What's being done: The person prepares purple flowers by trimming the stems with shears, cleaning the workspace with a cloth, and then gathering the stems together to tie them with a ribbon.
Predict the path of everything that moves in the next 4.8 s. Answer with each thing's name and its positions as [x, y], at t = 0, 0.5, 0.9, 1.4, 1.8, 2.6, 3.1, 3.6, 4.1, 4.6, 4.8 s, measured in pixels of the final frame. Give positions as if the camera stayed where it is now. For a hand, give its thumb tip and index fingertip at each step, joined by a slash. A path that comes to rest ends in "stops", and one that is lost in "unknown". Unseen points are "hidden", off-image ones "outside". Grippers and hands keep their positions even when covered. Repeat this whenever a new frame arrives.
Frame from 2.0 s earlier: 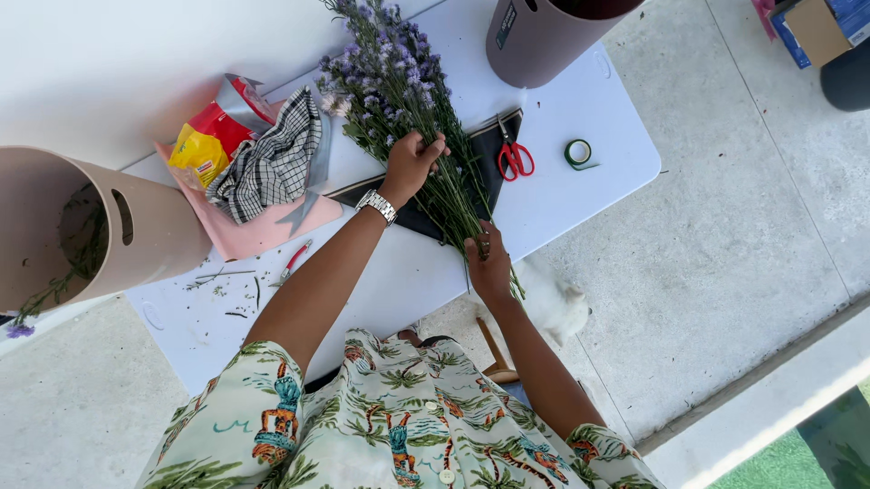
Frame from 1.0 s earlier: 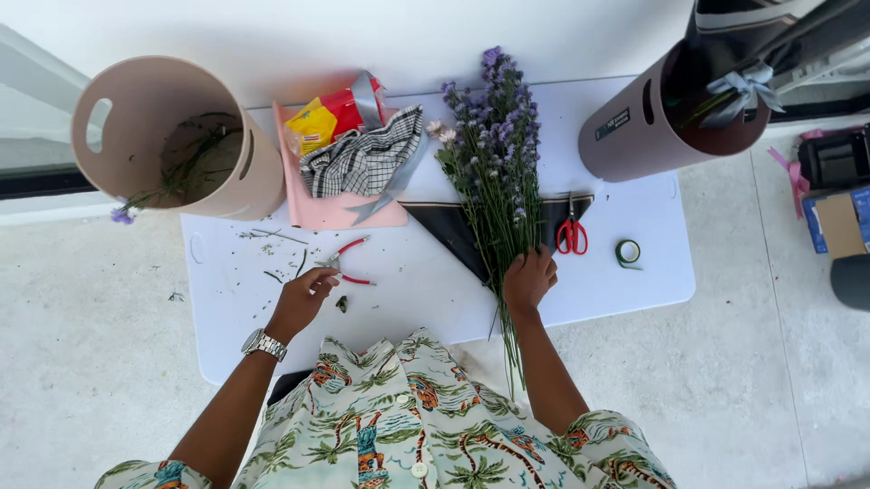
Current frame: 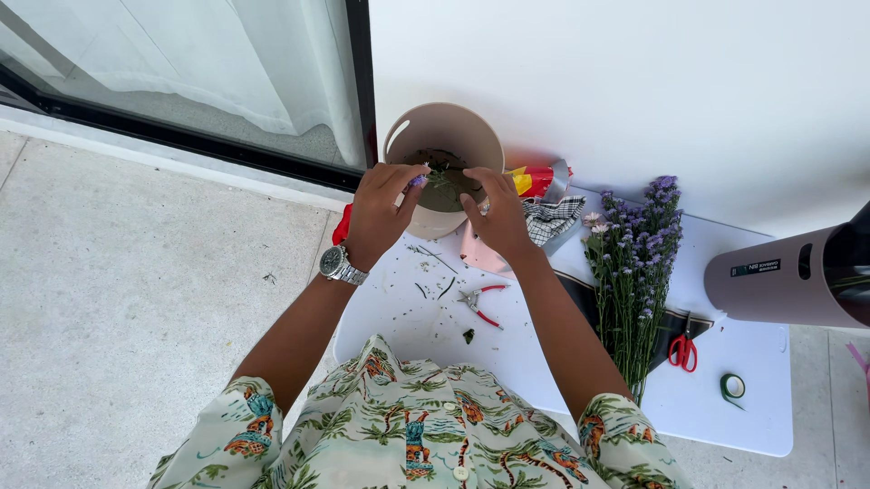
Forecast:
single purple flower stem: [428, 177] [436, 165] [421, 199] [395, 245] [396, 245] [379, 290] [455, 287] [417, 284] [409, 293] [415, 298] [438, 302]
black and white checkered cloth: [549, 219] [549, 219] [549, 219] [549, 219] [549, 219] [513, 212] [461, 284] [567, 248] [593, 209] [597, 230] [529, 273]
left hand: [425, 182]/[432, 169] [422, 221]/[427, 206] [392, 232]/[406, 183] [392, 256]/[397, 245] [392, 258]/[395, 244] [379, 286]/[391, 300] [454, 285]/[466, 298] [423, 285]/[426, 279] [409, 301]/[416, 290] [413, 306]/[421, 296] [440, 313]/[452, 300]
right hand: [462, 195]/[464, 173] [442, 164]/[433, 155] [405, 219]/[402, 211] [417, 254]/[412, 216] [418, 251]/[420, 209] [537, 224]/[545, 218] [499, 286]/[479, 266] [575, 276]/[562, 245] [545, 232]/[562, 223] [548, 252]/[559, 243] [469, 314]/[468, 305]

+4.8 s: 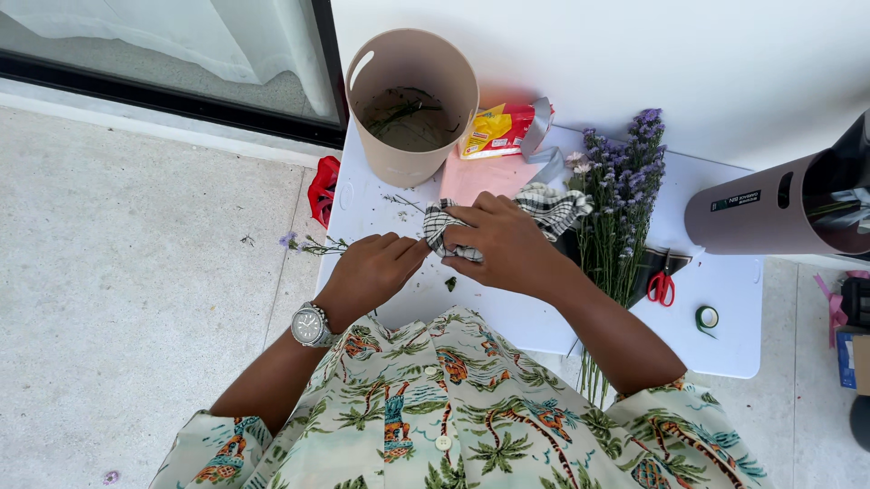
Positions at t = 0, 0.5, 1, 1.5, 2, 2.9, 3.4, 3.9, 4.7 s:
single purple flower stem: [415, 246] [364, 267] [425, 240] [612, 252] [608, 268] hidden hidden hidden hidden
black and white checkered cloth: [510, 213] [539, 210] [478, 176] stops
red-handled pruning shears: [460, 247] [460, 247] [460, 247] [460, 247] [460, 247] [460, 247] [460, 247] [460, 247] [554, 248]
left hand: [417, 256]/[429, 242] [369, 277]/[376, 264] [426, 255]/[432, 248] [555, 289]/[573, 283] [614, 269]/[615, 268] [444, 299]/[450, 293] [433, 308]/[441, 305] [395, 302]/[402, 301] [442, 282]/[452, 284]
right hand: [446, 254]/[445, 245] [523, 222]/[531, 210] [447, 245]/[434, 242] [614, 264]/[606, 259] [606, 303]/[600, 297] [622, 267]/[622, 261] [616, 267]/[622, 261] [476, 278]/[479, 256] [555, 268]/[552, 266]

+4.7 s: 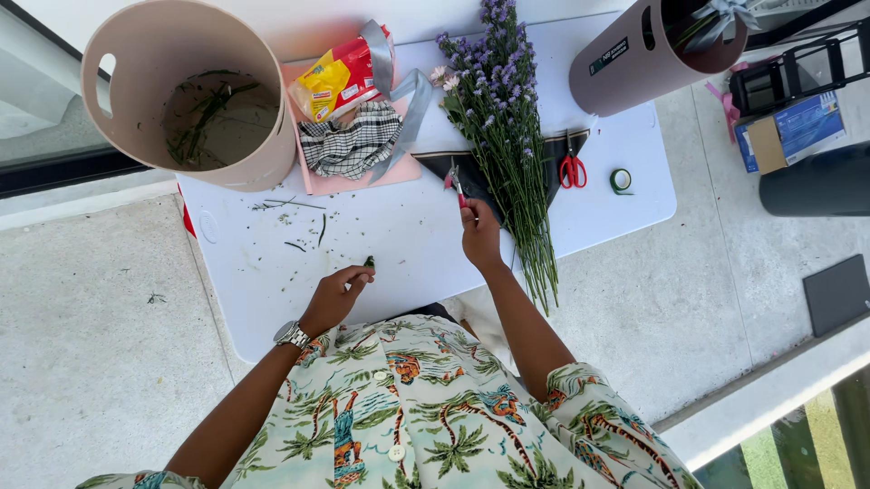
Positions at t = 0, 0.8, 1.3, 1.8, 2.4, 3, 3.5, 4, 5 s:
black and white checkered cloth: [349, 141] [352, 135] [459, 194] [457, 241] [455, 237] [459, 232] [376, 199] [369, 221] [446, 226]
red-handled pruning shears: [458, 187] [555, 149] stops
white tissue: hidden hidden hidden hidden hidden outside [291, 372] [289, 393] [346, 209]
red and yellow tissue pack: [340, 76] [340, 76] [340, 76] [349, 75] [324, 91] [346, 86] stops
pink wrapping paper: [351, 179] [351, 179] [351, 179] [351, 179] [351, 179] [351, 179] [351, 179] [351, 179] [357, 132]
left hand: [362, 275]/[374, 270] [364, 155]/[347, 127] [459, 219]/[458, 190] [360, 47]/[356, 51] [337, 100]/[339, 110] [314, 12]/[311, 1] [265, 389]/[263, 391] [272, 415]/[271, 412] [318, 172]/[326, 179]
right hand: [467, 206]/[465, 204] [523, 151]/[520, 140] [453, 182]/[430, 180] [476, 261]/[449, 226] [472, 255]/[444, 219] [459, 242]/[461, 202] [381, 193]/[374, 165] [389, 215]/[363, 201] [458, 230]/[457, 205]

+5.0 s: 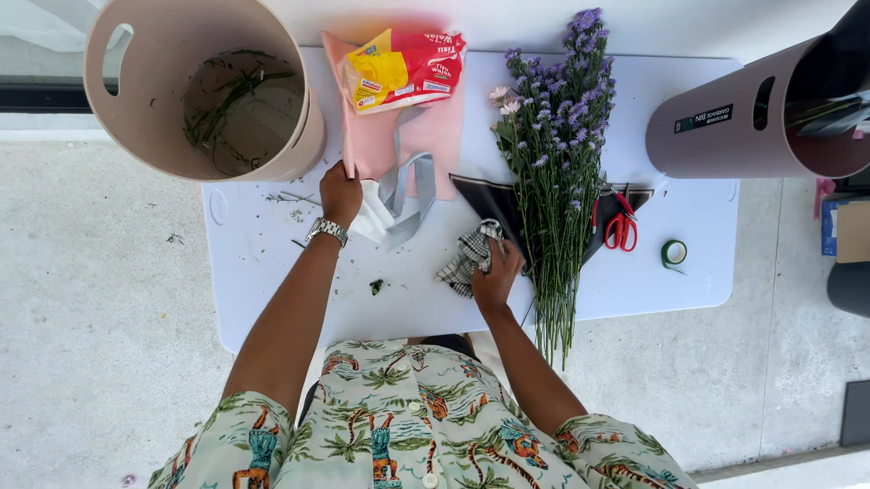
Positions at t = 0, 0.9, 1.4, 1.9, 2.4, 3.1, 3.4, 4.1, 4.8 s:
black and white checkered cloth: [472, 257] [365, 221] [362, 188] [328, 223] [342, 221] [290, 243] [327, 213] [293, 203] [343, 205]
white tissue: [371, 213] [239, 390] [243, 426] [272, 371] [230, 367] [314, 370] [332, 367] [336, 350] [330, 348]
left hand: [350, 169]/[358, 176] [188, 410]/[214, 404] [232, 431]/[243, 423] [247, 383]/[257, 376] [216, 390]/[212, 375] [253, 368]/[293, 344] [259, 365]/[310, 335] [274, 363]/[303, 327] [281, 350]/[310, 322]
right hand: [484, 263]/[489, 238] [364, 206]/[358, 177] [359, 165]/[352, 125] [331, 225]/[319, 207] [339, 206]/[319, 198] [291, 244]/[260, 237] [337, 200]/[315, 182] [294, 210]/[259, 198] [353, 216]/[318, 203]

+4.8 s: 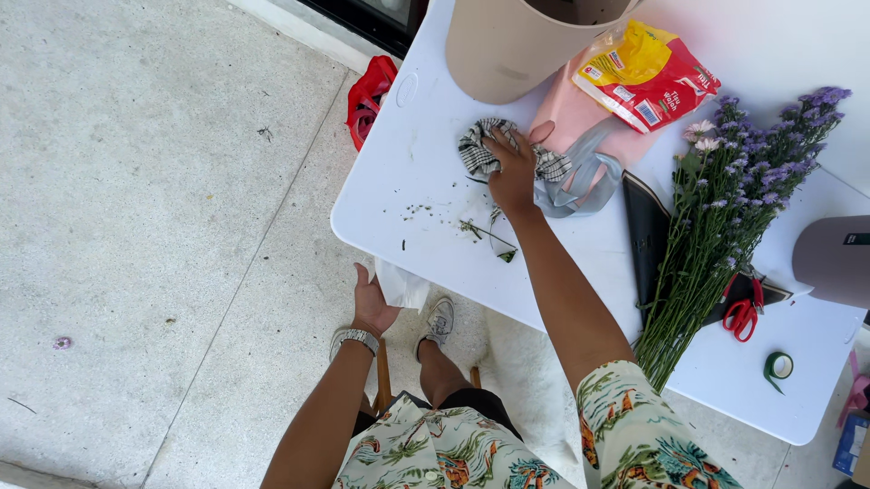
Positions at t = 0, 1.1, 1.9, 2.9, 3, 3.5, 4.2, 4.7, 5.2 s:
black and white checkered cloth: [500, 152] [514, 252] [448, 286] [428, 270] [423, 276] [552, 269] [536, 260] [570, 220] [446, 204]
grey satin ribbon: [587, 174] [587, 174] [587, 174] [587, 174] [587, 174] [587, 174] [533, 178] [540, 175] [548, 172]
left hand: [356, 260]/[394, 250] [369, 263]/[403, 257] [369, 265]/[403, 258] [382, 266]/[401, 262] stops
right hand: [499, 168]/[482, 137] [504, 246]/[513, 252] [459, 268]/[464, 269] [430, 259]/[435, 259] [424, 266]/[428, 266] [562, 249]/[584, 243] [497, 251]/[501, 247] [564, 197]/[575, 175] [421, 194]/[416, 185]

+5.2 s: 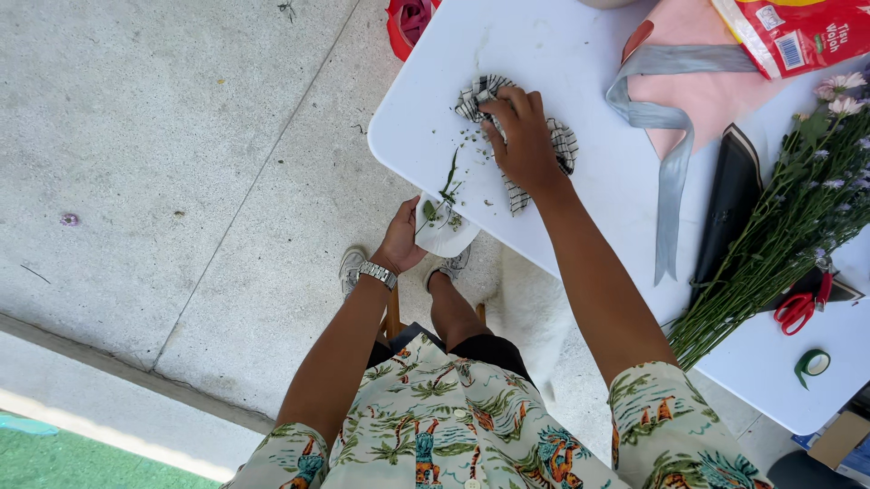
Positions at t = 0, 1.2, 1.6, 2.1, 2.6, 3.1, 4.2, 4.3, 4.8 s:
black and white checkered cloth: [514, 139] [482, 200] [496, 207] [486, 156] [546, 194] [519, 220] [542, 134] [569, 110] [469, 217]
right hand: [486, 120]/[482, 108] [476, 196]/[471, 178] [497, 196]/[490, 181] [443, 157]/[430, 150] [555, 180]/[548, 168] [530, 211]/[524, 199] [550, 109]/[546, 95] [587, 65]/[602, 48] [475, 212]/[460, 195]

